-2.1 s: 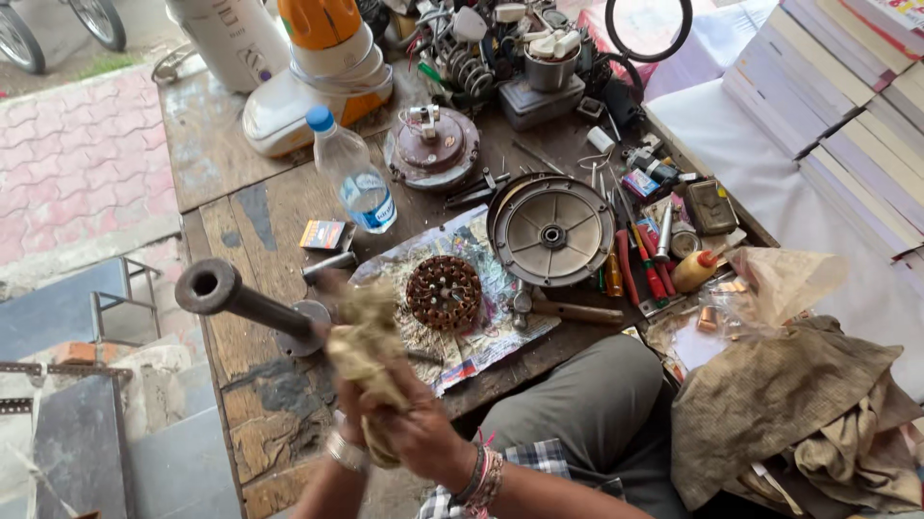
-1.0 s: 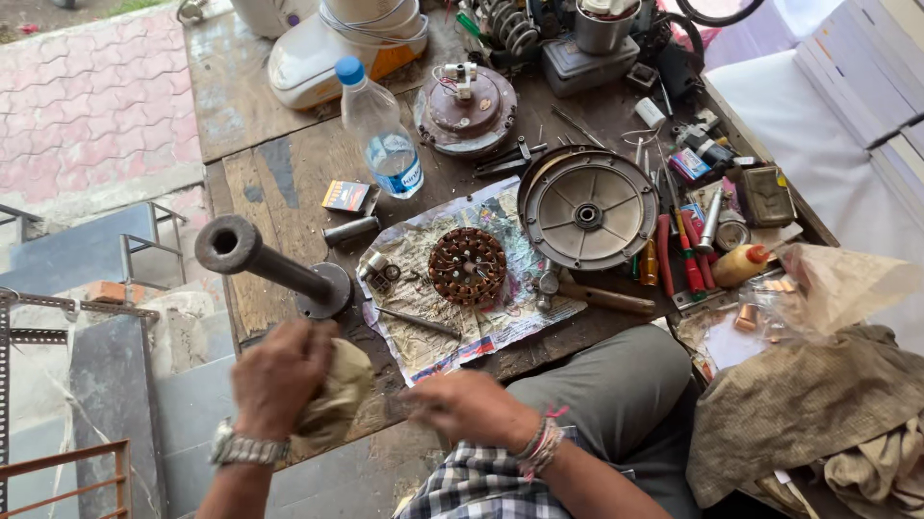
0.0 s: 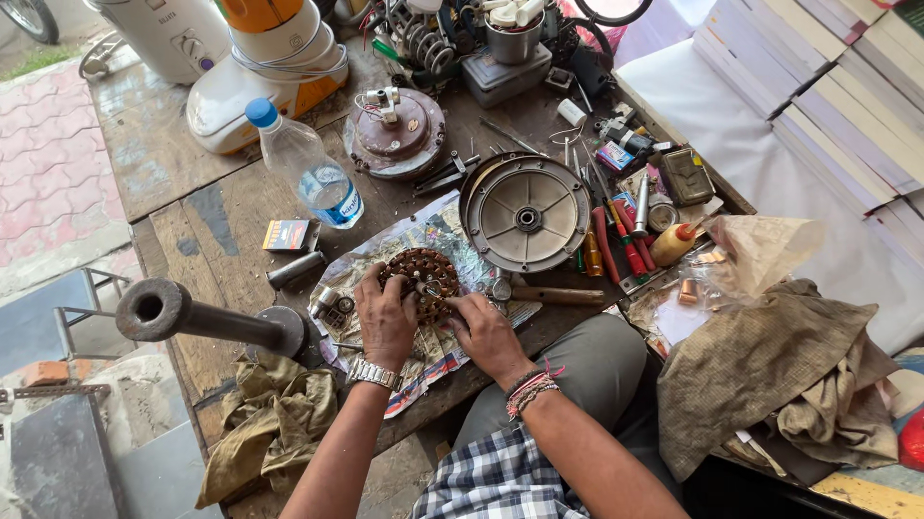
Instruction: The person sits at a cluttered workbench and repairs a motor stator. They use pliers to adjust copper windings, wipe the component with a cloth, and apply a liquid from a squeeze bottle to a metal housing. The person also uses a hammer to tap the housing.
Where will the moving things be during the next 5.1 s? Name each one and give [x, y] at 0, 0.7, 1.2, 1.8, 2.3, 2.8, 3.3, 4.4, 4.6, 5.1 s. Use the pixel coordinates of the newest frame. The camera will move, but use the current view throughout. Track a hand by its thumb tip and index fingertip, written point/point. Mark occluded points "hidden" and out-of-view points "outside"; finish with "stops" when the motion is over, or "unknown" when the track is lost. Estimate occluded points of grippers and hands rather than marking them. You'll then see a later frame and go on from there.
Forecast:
copper-wound motor stator: [422, 284] [422, 286] [422, 284] [421, 285] [418, 284] [423, 283] [426, 284] [412, 247] stops
red-handled pliers: [603, 231] [603, 231] [603, 231] [603, 231] [601, 223] [605, 207] [638, 151] [445, 318] stops
left hand: [411, 292]/[402, 275] [390, 278]/[388, 260] [431, 325]/[401, 273] [436, 321]/[398, 281] [442, 318]/[395, 285] [448, 318]/[404, 288] [427, 301]/[393, 265] [407, 257]/[391, 236] [410, 260]/[393, 237] [418, 267]/[401, 243]
right hand: [450, 319]/[446, 296] [455, 318]/[454, 301] [453, 320]/[448, 307] [575, 263]/[585, 248] [591, 256]/[601, 228] [592, 215]/[602, 219] [645, 234]/[641, 192] [455, 356]/[453, 344] [446, 354]/[444, 342] [448, 356]/[446, 330]

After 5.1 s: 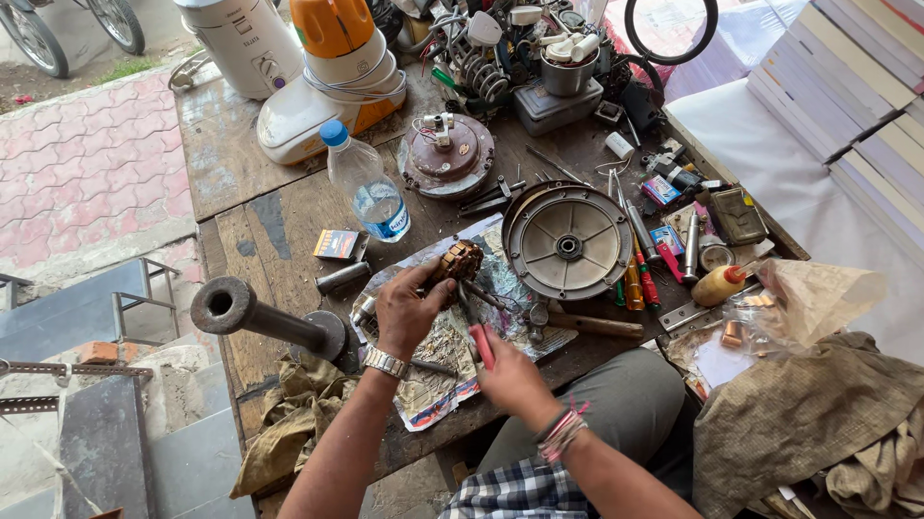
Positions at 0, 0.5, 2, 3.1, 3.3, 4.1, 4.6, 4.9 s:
copper-wound motor stator: [456, 267] [455, 272] [465, 276] [454, 274] [456, 277] [462, 287] [448, 277] [436, 282]
red-handled pliers: [475, 332] [483, 340] [482, 339] [491, 326] [484, 332] [499, 332] [498, 320] [479, 333]
left hand: [455, 284]/[440, 260] [444, 286]/[435, 262] [445, 285]/[449, 258] [454, 295]/[438, 264] [453, 281]/[442, 253] [461, 303]/[454, 280] [455, 268]/[435, 248] [432, 272]/[421, 245]
right hand: [476, 375]/[476, 348] [498, 365]/[472, 346] [501, 357]/[462, 334] [502, 355]/[505, 344] [497, 376]/[491, 339] [508, 371]/[499, 344] [511, 343]/[517, 335] [485, 375]/[483, 351]

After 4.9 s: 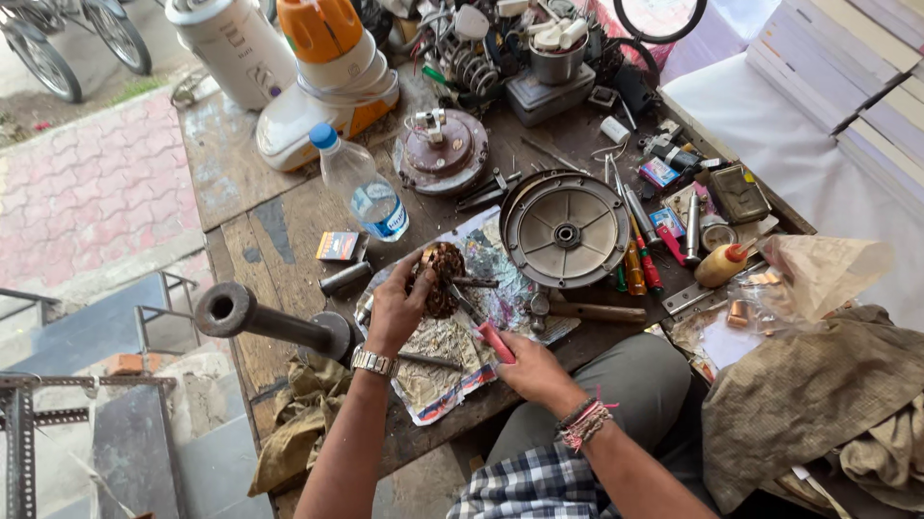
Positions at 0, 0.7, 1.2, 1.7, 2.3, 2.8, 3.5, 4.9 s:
copper-wound motor stator: [439, 278] [447, 278] [448, 275] [449, 275] [445, 285] [445, 289] [464, 295] [469, 298]
red-handled pliers: [485, 327] [488, 329] [483, 342] [500, 343] [497, 341] [524, 336] [499, 361] [501, 308]
left hand: [434, 269]/[422, 242] [447, 274]/[436, 253] [454, 264]/[435, 237] [459, 265]/[445, 239] [440, 281]/[420, 244] [428, 291]/[406, 281] [476, 303]/[479, 273] [472, 292]/[464, 278]
right hand: [493, 368]/[491, 345] [494, 365]/[496, 323] [478, 376]/[468, 358] [504, 376]/[495, 337] [516, 395]/[506, 344] [523, 386]/[523, 341] [504, 405]/[490, 375] [529, 336]/[533, 333]

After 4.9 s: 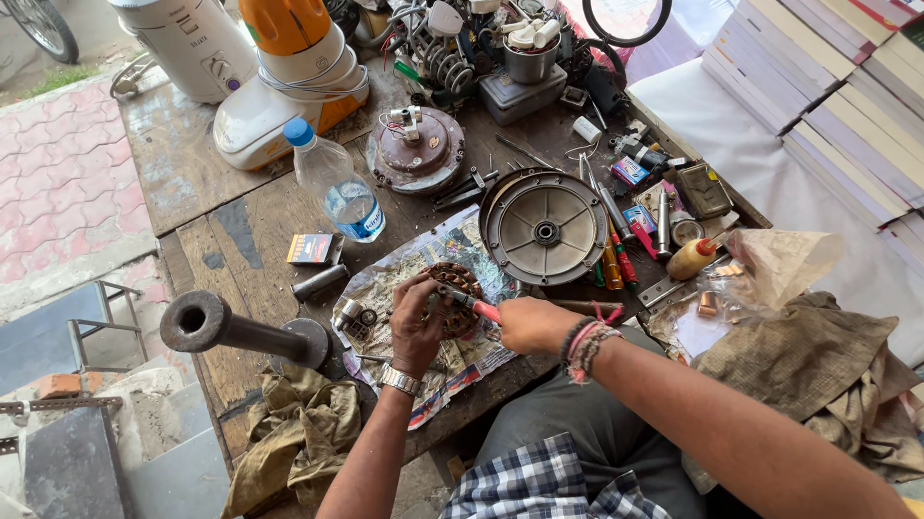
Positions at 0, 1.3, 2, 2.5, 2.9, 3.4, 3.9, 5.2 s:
red-handled pliers: [479, 307] [490, 301] [471, 330] [478, 339] [485, 340] [473, 342] [482, 336] [485, 335]
left hand: [452, 292]/[444, 278] [481, 313]/[418, 247] [479, 337]/[417, 251] [475, 343]/[427, 262] [476, 345]/[430, 264] [469, 343]/[418, 266] [478, 343]/[438, 265] [475, 338]/[426, 258]
right hand: [509, 333]/[512, 331] [515, 318]/[525, 316] [490, 351]/[477, 351] [512, 347]/[475, 348] [514, 341]/[477, 346] [475, 374]/[480, 361] [485, 365]/[497, 356] [496, 390]/[486, 366]

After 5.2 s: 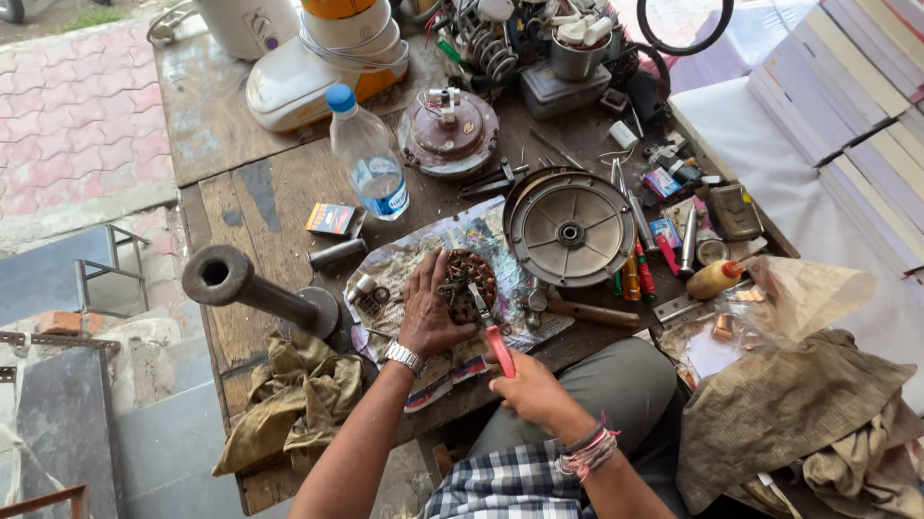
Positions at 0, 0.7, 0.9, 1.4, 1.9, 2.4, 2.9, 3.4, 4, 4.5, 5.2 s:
red-handled pliers: [489, 327] [493, 313] [495, 312] [499, 306] [493, 313] [492, 311] [494, 324] [493, 322] [483, 327] [492, 326] [485, 347]
right hand: [494, 383]/[486, 358] [509, 352]/[502, 340] [505, 342]/[517, 340] [518, 345]/[511, 313] [497, 359]/[484, 333] [506, 352]/[508, 326] [533, 334]/[489, 325] [547, 338]/[494, 318] [478, 374]/[471, 334] [484, 373]/[466, 347] [505, 398]/[474, 367]

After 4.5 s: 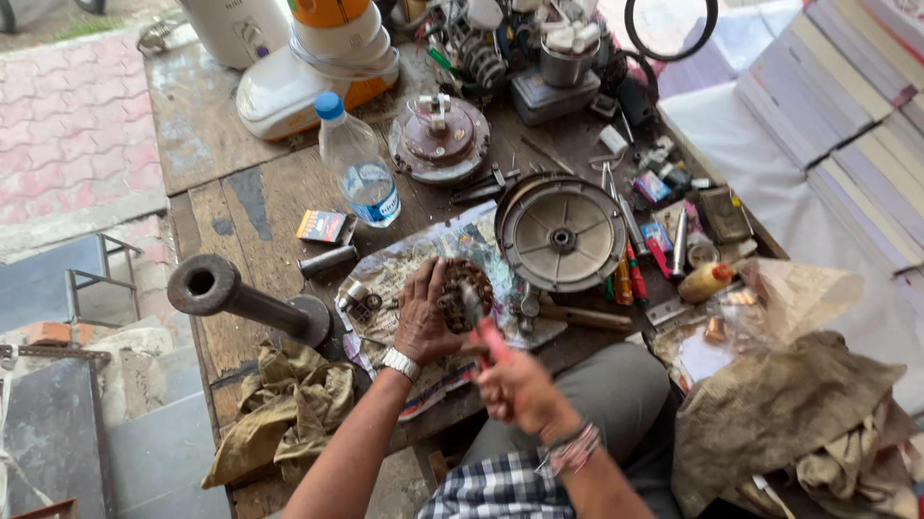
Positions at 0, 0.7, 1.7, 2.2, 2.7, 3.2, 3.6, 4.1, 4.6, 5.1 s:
red-handled pliers: [485, 332] [479, 353] [499, 320] [498, 309] [494, 301] [493, 301] [484, 313] [484, 305] [483, 329] [478, 331]
left hand: [485, 338]/[441, 251] [479, 336]/[439, 251] [479, 334]/[434, 258] [482, 327]/[427, 255] [482, 324]/[424, 249] [482, 326]/[422, 250] [481, 324]/[420, 252] [479, 325]/[422, 251] [481, 332]/[430, 252] [482, 328]/[437, 251]
right hand: [478, 379]/[459, 353] [499, 404]/[468, 374] [524, 364]/[523, 359] [514, 348]/[502, 339] [515, 332]/[523, 325] [497, 342]/[486, 315] [492, 346]/[472, 322] [506, 340]/[507, 310] [501, 353]/[483, 344] [493, 374]/[482, 326]

